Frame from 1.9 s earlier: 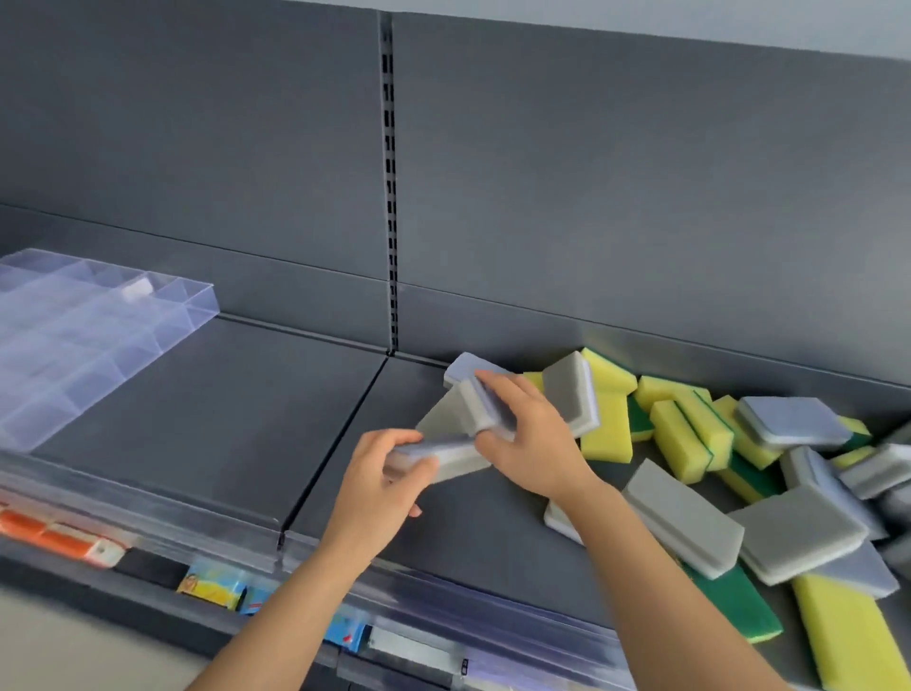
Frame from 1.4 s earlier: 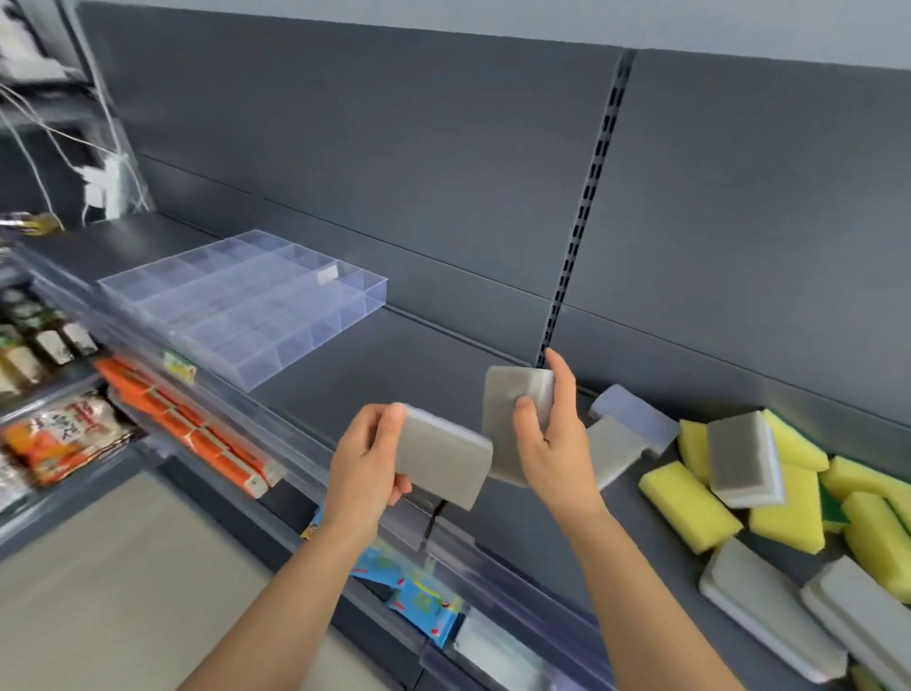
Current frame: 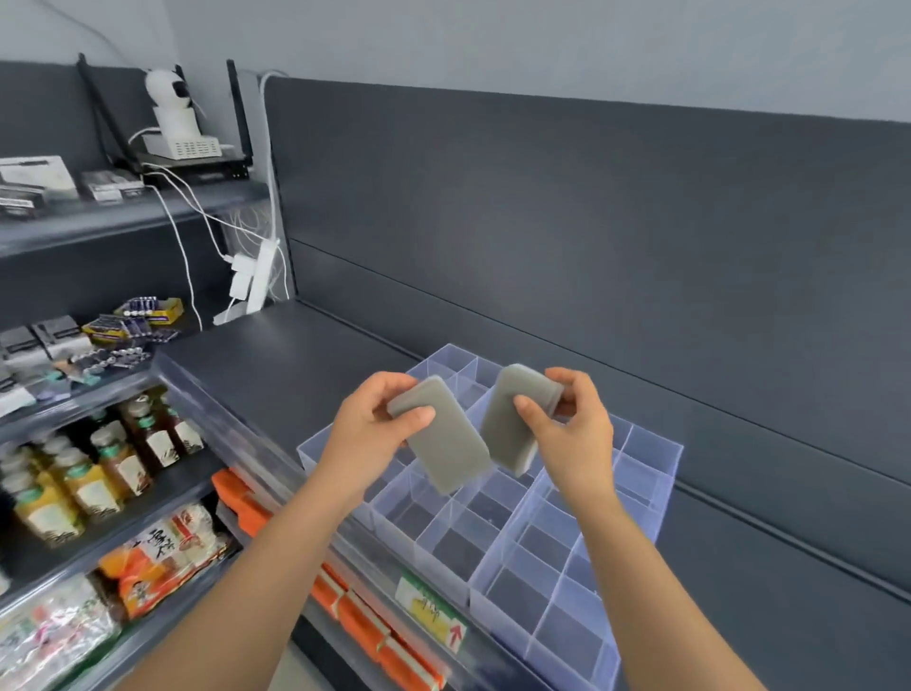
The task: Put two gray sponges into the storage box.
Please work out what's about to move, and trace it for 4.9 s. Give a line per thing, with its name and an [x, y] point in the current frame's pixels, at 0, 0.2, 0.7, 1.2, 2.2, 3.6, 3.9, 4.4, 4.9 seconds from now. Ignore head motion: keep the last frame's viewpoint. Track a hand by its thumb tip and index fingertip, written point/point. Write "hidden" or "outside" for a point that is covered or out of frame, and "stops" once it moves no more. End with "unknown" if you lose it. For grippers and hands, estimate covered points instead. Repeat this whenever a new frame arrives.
gray sponge: [441, 435] [428, 384] [433, 323] [446, 329] [460, 351] [456, 345] stops
gray sponge: [517, 417] [501, 375] [486, 343] [484, 365] stops
left hand: [427, 413]/[422, 390] [420, 371]/[416, 344] [429, 316]/[430, 293] [442, 320]/[451, 301] [452, 342]/[463, 328] [608, 478]/[634, 470] [794, 655]/[823, 642] outside outside
right hand: [521, 399]/[543, 376] [507, 366]/[525, 346] [494, 342]/[502, 322] [492, 363]/[499, 348] [492, 363]/[491, 356] [702, 584]/[731, 555] outside outside outside

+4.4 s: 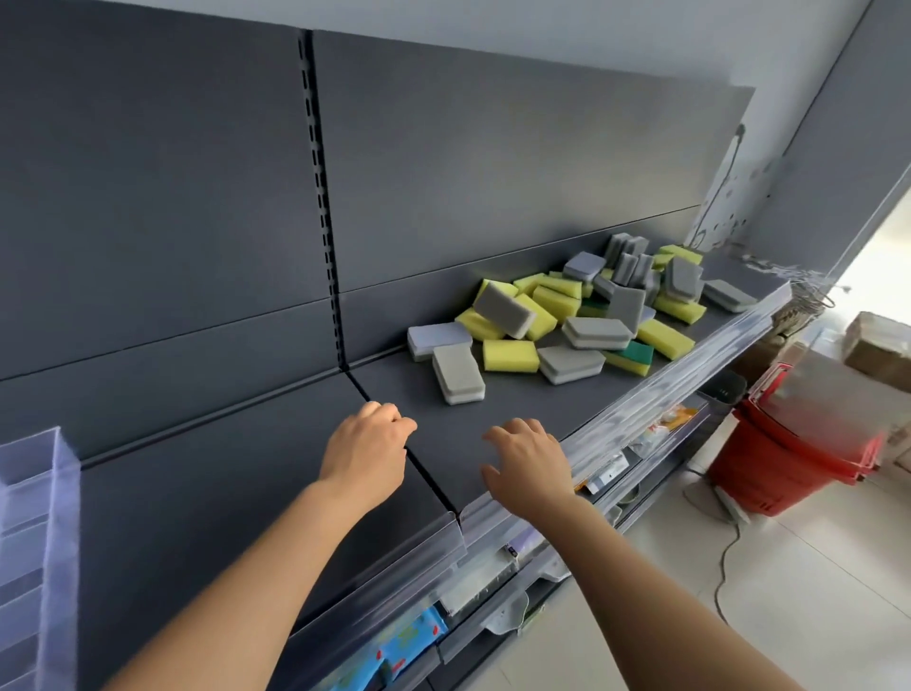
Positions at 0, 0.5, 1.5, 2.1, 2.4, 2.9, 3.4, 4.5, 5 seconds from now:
gray sponge: [438, 338] [438, 338] [413, 425] [192, 621] outside outside outside outside outside
gray sponge: [458, 372] [458, 372] [474, 404] [296, 538] outside outside outside outside outside
left hand: [401, 436]/[413, 422] [421, 355]/[441, 320] [403, 409]/[389, 370] [177, 623]/[109, 592] outside outside outside outside outside
right hand: [480, 460]/[484, 431] [450, 397]/[451, 365] [454, 395]/[459, 358] [269, 503]/[257, 468] outside outside outside outside outside

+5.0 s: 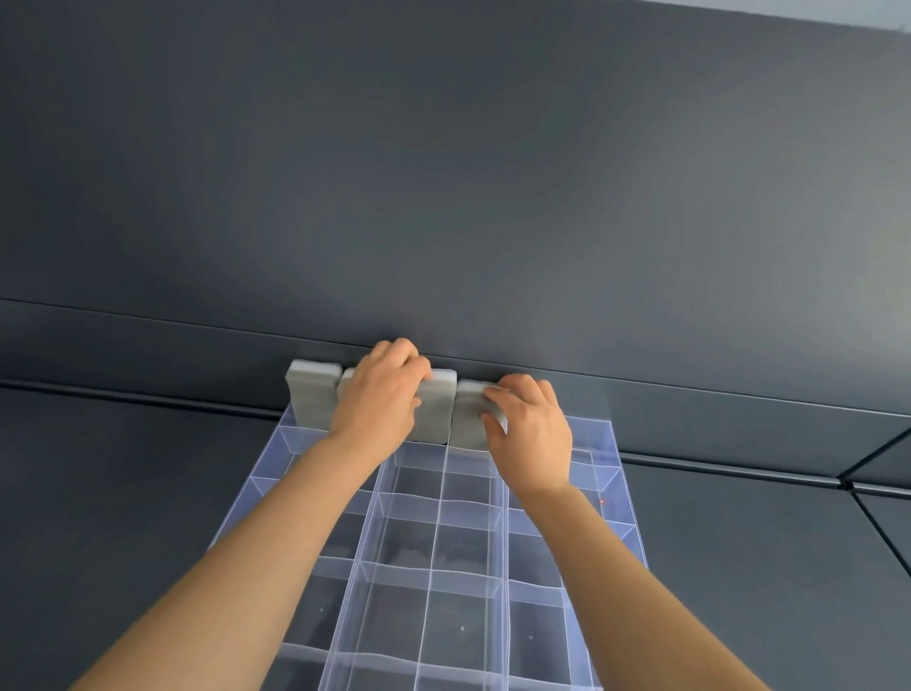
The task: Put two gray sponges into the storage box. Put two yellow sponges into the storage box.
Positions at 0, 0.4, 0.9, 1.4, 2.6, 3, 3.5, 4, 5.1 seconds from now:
left hand: [410, 395]/[419, 375] [400, 400]/[423, 387] [450, 440]/[454, 412] [623, 507]/[638, 496] outside outside outside outside outside
right hand: [492, 418]/[489, 401] [496, 418]/[484, 398] [523, 449]/[530, 411] [729, 585]/[752, 543] outside outside outside outside outside

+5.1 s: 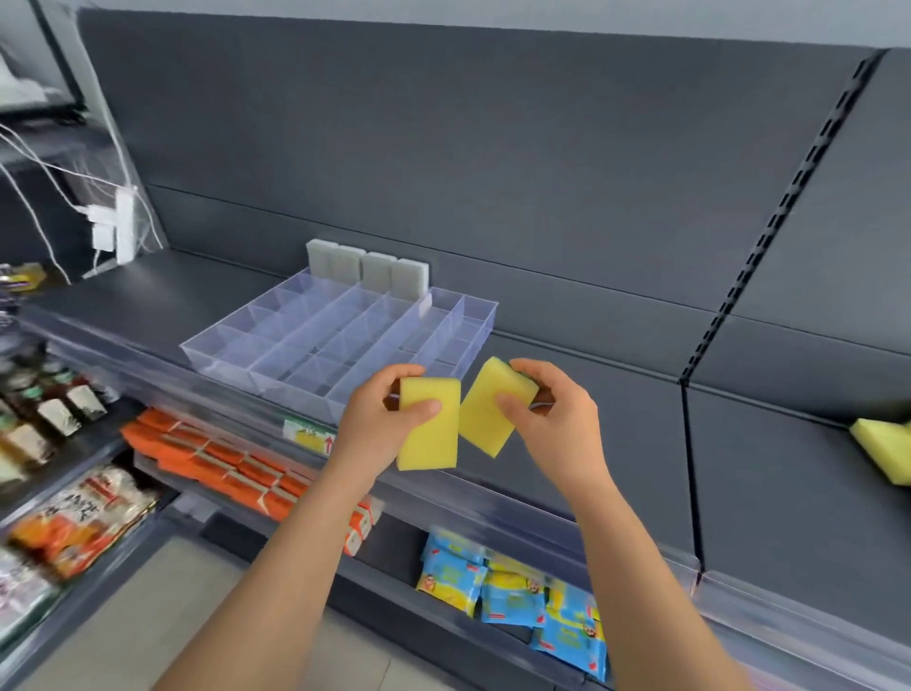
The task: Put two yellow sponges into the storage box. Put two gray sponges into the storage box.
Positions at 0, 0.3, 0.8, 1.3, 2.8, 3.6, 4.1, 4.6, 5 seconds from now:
yellow sponge with green backing: [428, 423] [393, 371] [413, 297] [425, 279] [445, 299] stops
yellow sponge with green backing: [494, 406] [455, 356] [474, 286] [472, 308] stops
left hand: [437, 399]/[427, 368] [403, 352]/[392, 321] [419, 288]/[411, 265] [424, 276]/[424, 252] [428, 291]/[439, 285] [518, 329]/[524, 324] [644, 404]/[666, 405] [844, 506]/[868, 502] outside
right hand: [503, 398]/[508, 366] [463, 346]/[467, 316] [480, 282]/[485, 263] [477, 301]/[484, 286] [479, 301]/[482, 293] [554, 372]/[580, 353] [714, 492]/[751, 478] outside outside

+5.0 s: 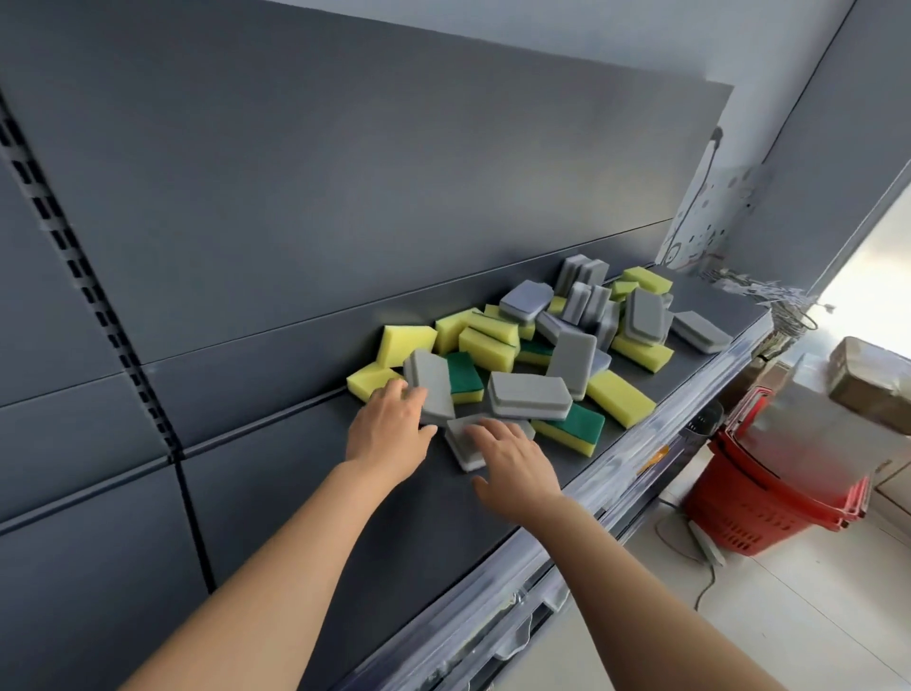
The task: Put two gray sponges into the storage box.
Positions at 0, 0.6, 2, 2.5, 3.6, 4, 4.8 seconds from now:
gray sponge: [430, 385] [442, 374] hidden hidden hidden hidden outside
gray sponge: [477, 439] [471, 426] outside hidden hidden hidden hidden
left hand: [436, 420]/[422, 387] [441, 396]/[423, 379] unknown
right hand: [471, 472]/[466, 426] [462, 447]/[467, 411] outside unknown

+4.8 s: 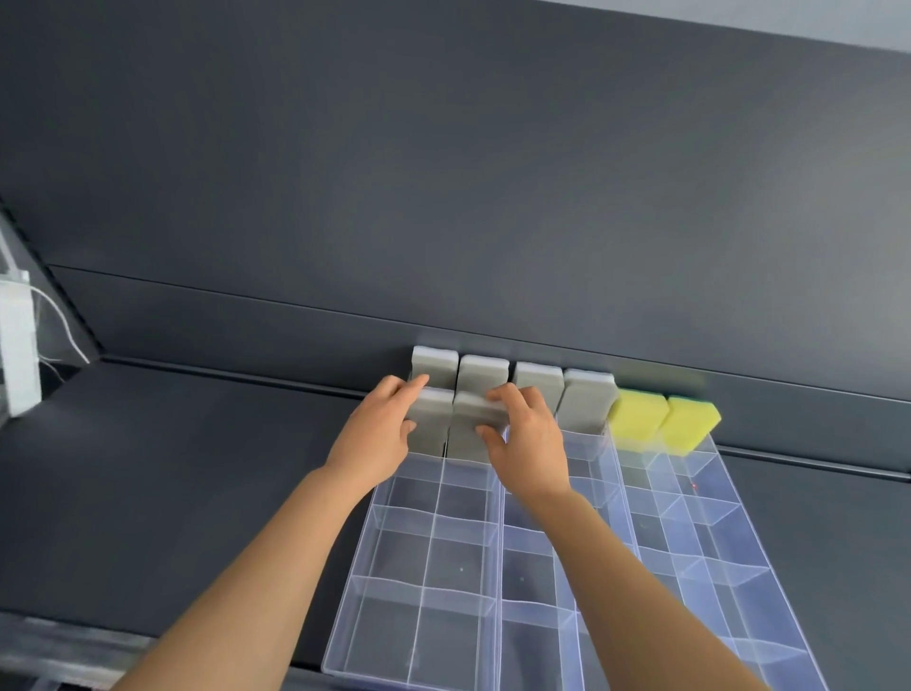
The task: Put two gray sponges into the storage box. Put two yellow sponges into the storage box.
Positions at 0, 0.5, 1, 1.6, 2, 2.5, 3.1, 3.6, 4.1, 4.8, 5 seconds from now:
gray sponge: [430, 420] [431, 419] [413, 409] stops
left hand: [405, 416]/[421, 371] [411, 419]/[420, 369] [476, 432]/[492, 394] [811, 580]/[848, 545] outside outside outside outside outside outside outside
right hand: [483, 425]/[488, 397] [484, 432]/[496, 385] [557, 459]/[580, 419] outside outside outside outside outside outside outside outside

